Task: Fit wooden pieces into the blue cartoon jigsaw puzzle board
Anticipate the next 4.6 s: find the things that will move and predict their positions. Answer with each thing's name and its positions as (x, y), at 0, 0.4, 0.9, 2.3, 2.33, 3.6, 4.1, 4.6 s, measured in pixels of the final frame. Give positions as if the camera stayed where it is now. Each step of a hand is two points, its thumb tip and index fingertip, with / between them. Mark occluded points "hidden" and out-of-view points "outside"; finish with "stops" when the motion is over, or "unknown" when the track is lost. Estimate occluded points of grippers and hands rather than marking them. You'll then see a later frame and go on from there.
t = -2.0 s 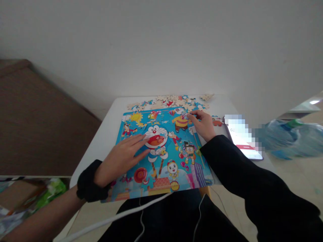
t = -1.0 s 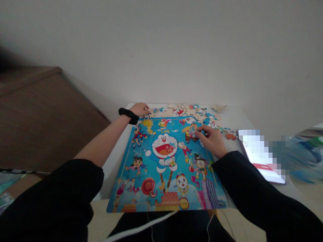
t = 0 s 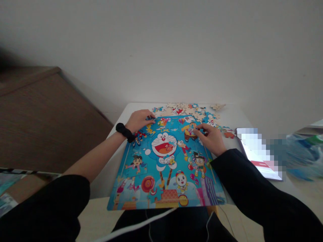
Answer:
pale blue and pink jigsaw piece: (192, 131) (192, 131) (194, 128) (195, 128) (195, 128) (188, 136) stops
blue and white jigsaw piece: (150, 118) (146, 117) (152, 118) (146, 112) (146, 112) hidden hidden hidden
left hand: (156, 121)/(155, 119) (151, 123)/(150, 115) (154, 122)/(154, 117) (146, 111)/(145, 112) (146, 110)/(145, 112) (155, 114)/(150, 113) (150, 113)/(149, 112) (150, 111)/(151, 112)
right hand: (194, 129)/(195, 132) (193, 130)/(195, 132) (197, 128)/(197, 129) (198, 126)/(198, 128) (198, 126)/(198, 128) (191, 134)/(190, 137) (192, 135)/(193, 140) (192, 133)/(193, 138)

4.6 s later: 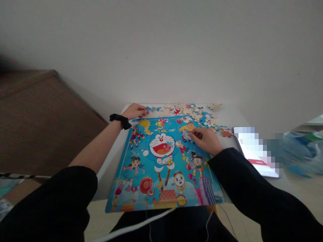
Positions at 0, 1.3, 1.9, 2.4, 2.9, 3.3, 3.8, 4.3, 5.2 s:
pale blue and pink jigsaw piece: (187, 136) (196, 133) (195, 132) (194, 131) (194, 130) stops
blue patterned jigsaw piece: (146, 111) (206, 169) (206, 172) (208, 173) (209, 173) (203, 173) (200, 172) (202, 176) (208, 175)
left hand: (147, 112)/(148, 112) (206, 173)/(211, 171) (213, 183)/(206, 172) (219, 202)/(210, 175) (218, 200)/(211, 180) (207, 183)/(208, 171) (202, 177)/(203, 171) (206, 180)/(204, 175) (211, 184)/(209, 180)
right hand: (190, 133)/(191, 138) (198, 127)/(198, 133) (197, 126)/(198, 132) (196, 126)/(198, 133) (197, 126)/(198, 131) stops

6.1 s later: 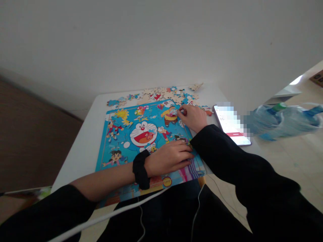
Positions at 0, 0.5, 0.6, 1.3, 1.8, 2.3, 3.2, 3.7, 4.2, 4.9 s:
pale blue and pink jigsaw piece: (174, 112) (174, 112) (174, 112) (172, 113) (170, 114) (172, 113) (158, 132) (158, 130) (157, 130) (150, 127)
right hand: (179, 111)/(180, 113) (179, 111)/(180, 112) (179, 111)/(180, 112) (176, 112)/(179, 112) (173, 115)/(171, 110) (173, 116)/(173, 109) (160, 136)/(159, 130) (160, 132)/(158, 128) (162, 129)/(157, 122) (191, 106)/(188, 107)

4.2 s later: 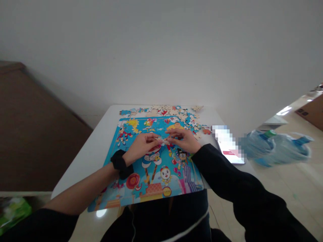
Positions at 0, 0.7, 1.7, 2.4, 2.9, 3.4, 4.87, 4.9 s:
pale blue and pink jigsaw piece: (164, 141) (156, 138) (154, 140) (154, 139) (154, 139) (153, 139) hidden hidden
light multicolored wooden jigsaw piece: hidden hidden hidden (153, 114) (151, 114) (157, 107) (166, 133) (166, 133)
left hand: (164, 141)/(162, 140) (155, 139)/(157, 137) (151, 144)/(155, 140) (151, 144)/(155, 141) (150, 144)/(155, 141) (151, 144)/(155, 140) (167, 160)/(176, 158) (169, 175)/(180, 175)
right hand: (168, 141)/(164, 134) (194, 124)/(190, 124) (176, 115)/(174, 115) (155, 118)/(154, 111) (151, 116)/(154, 117) (160, 108)/(161, 116) (172, 131)/(170, 124) (172, 131)/(170, 124)

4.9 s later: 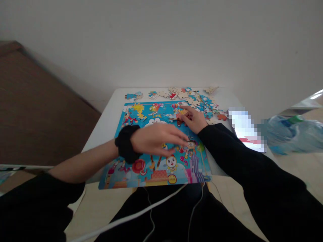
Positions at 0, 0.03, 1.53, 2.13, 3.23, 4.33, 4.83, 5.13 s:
pale blue and pink jigsaw piece: hidden hidden (185, 161) (192, 171) (187, 177) (189, 158) (173, 162) (175, 164)
left hand: (175, 146)/(185, 144) (178, 161)/(190, 161) (185, 175)/(188, 166) (192, 180)/(193, 172) (189, 183)/(182, 181) (187, 171)/(192, 165) (174, 168)/(180, 161) (177, 171)/(178, 163)

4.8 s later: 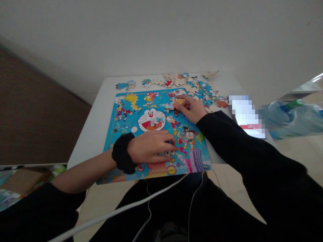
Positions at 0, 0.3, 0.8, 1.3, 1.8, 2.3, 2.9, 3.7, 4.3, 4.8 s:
pale blue and pink jigsaw piece: (172, 154) (173, 156) (174, 160) (177, 146) (181, 145) (186, 155) (190, 154) (192, 150) (192, 148) hidden
left hand: (173, 159)/(179, 152) (176, 162)/(176, 154) (174, 166)/(178, 158) (176, 155)/(180, 153) (179, 151)/(185, 151) (188, 163)/(187, 152) (192, 157)/(191, 153) (193, 155)/(193, 153) (191, 157)/(192, 158) (174, 120)/(176, 114)
right hand: (178, 106)/(175, 98) (178, 106)/(175, 98) (177, 106)/(175, 98) (178, 106)/(175, 98) (178, 106)/(175, 98) (178, 106)/(175, 98) (177, 106)/(174, 98) (178, 106)/(174, 98) (177, 108)/(174, 104) (176, 109)/(173, 107)

